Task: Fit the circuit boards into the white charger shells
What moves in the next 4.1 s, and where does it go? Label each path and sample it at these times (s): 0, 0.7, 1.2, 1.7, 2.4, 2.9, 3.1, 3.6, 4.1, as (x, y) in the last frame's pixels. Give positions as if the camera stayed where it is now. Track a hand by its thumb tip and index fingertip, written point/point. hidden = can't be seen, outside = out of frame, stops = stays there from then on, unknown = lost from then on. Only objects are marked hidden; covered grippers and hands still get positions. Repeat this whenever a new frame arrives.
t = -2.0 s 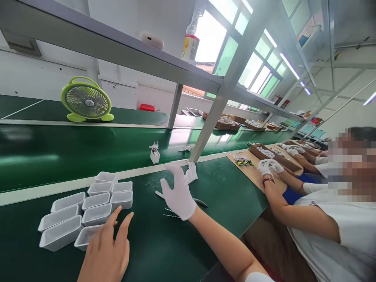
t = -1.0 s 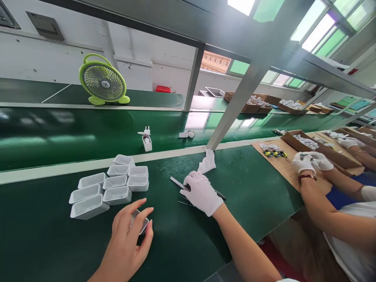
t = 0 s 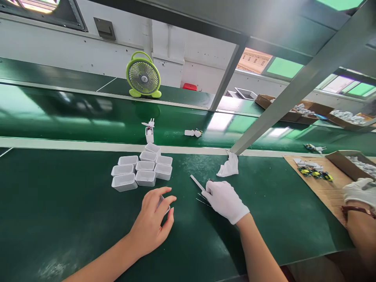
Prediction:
metal tweezers: (200, 187) (198, 187) (211, 184) (211, 182) (208, 187) (211, 191) (206, 191) (200, 184) (197, 183)
right hand: (206, 191)/(211, 197) (204, 189)/(205, 193) (208, 177)/(201, 172) (214, 173)/(211, 169) (203, 177)/(204, 174) (206, 177)/(202, 178) (208, 176)/(201, 174) (210, 172)/(202, 167) (216, 167)/(202, 167)

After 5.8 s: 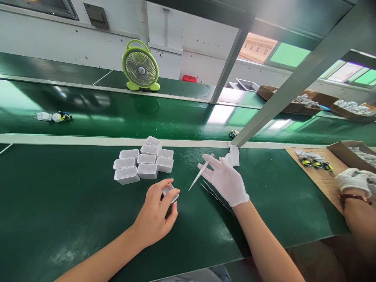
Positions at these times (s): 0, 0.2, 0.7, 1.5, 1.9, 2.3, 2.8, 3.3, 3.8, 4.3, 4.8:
white charger shell: (171, 193) (171, 193) (167, 187) (172, 190) (170, 187) (175, 190) (175, 194) (188, 213) (178, 214) (179, 214) (172, 205)
metal tweezers: hidden (201, 173) (207, 181) (187, 181) stops
circuit board with plug: (234, 134) (234, 134) (234, 134) (207, 137) (197, 155) (198, 156) (176, 195) (185, 182) (181, 200) (185, 204) (197, 195)
left hand: (172, 202)/(179, 193) (172, 201)/(179, 192) (173, 197)/(174, 183) (171, 196)/(172, 178) (172, 193)/(169, 174) (179, 201)/(175, 177) (182, 203)/(174, 180) (186, 228)/(191, 200) (181, 221)/(185, 194) (181, 221)/(184, 191) (178, 225)/(176, 191)

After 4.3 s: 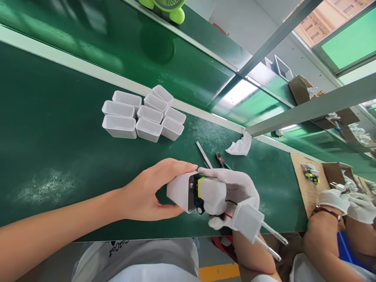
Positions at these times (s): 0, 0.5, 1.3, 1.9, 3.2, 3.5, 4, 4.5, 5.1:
white charger shell: (182, 192) (175, 180) (167, 204) (174, 197) (177, 193) (177, 195) stops
circuit board with plug: (219, 199) (240, 191) (204, 196) (222, 192) (204, 201) (202, 201) (204, 207) (205, 204) (197, 208)
left hand: (180, 199)/(197, 170) (177, 203)/(187, 166) (184, 220)/(182, 180) (188, 226)/(184, 179) (177, 192)/(191, 175) (177, 195)/(191, 176) (181, 199)/(191, 179) stops
right hand: (205, 227)/(221, 175) (227, 223)/(235, 167) (198, 220)/(203, 173) (210, 221)/(214, 171) (189, 227)/(196, 175) (189, 226)/(198, 176) (194, 229)/(202, 184) (194, 221)/(199, 180) (188, 212)/(199, 177)

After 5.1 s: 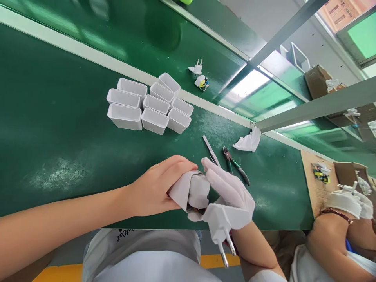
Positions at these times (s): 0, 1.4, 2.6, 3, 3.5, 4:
white charger shell: (184, 191) (189, 161) (189, 157) (188, 167) (191, 183) (198, 185)
circuit board with plug: (206, 204) (189, 156) (194, 154) (200, 157) (204, 165) (191, 184)
left hand: (185, 192)/(200, 172) (191, 171)/(195, 151) (173, 160)/(182, 144) (193, 189)/(197, 149) (200, 211)/(203, 162) (198, 212)/(200, 157)
right hand: (194, 206)/(208, 172) (191, 168)/(200, 167) (198, 165)/(192, 165) (196, 171)/(202, 165) (204, 174)/(190, 165) (199, 190)/(211, 184)

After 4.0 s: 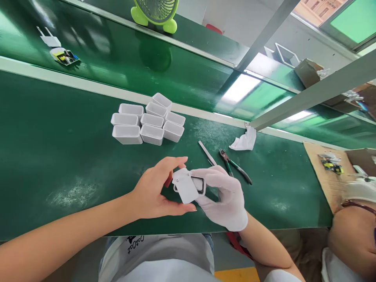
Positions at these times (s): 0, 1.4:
white charger shell: (193, 186) (225, 102)
circuit board with plug: (186, 186) (226, 95)
left hand: (195, 210)/(191, 161) (178, 169)/(180, 155)
right hand: (196, 191)/(203, 183) (222, 108)/(232, 97)

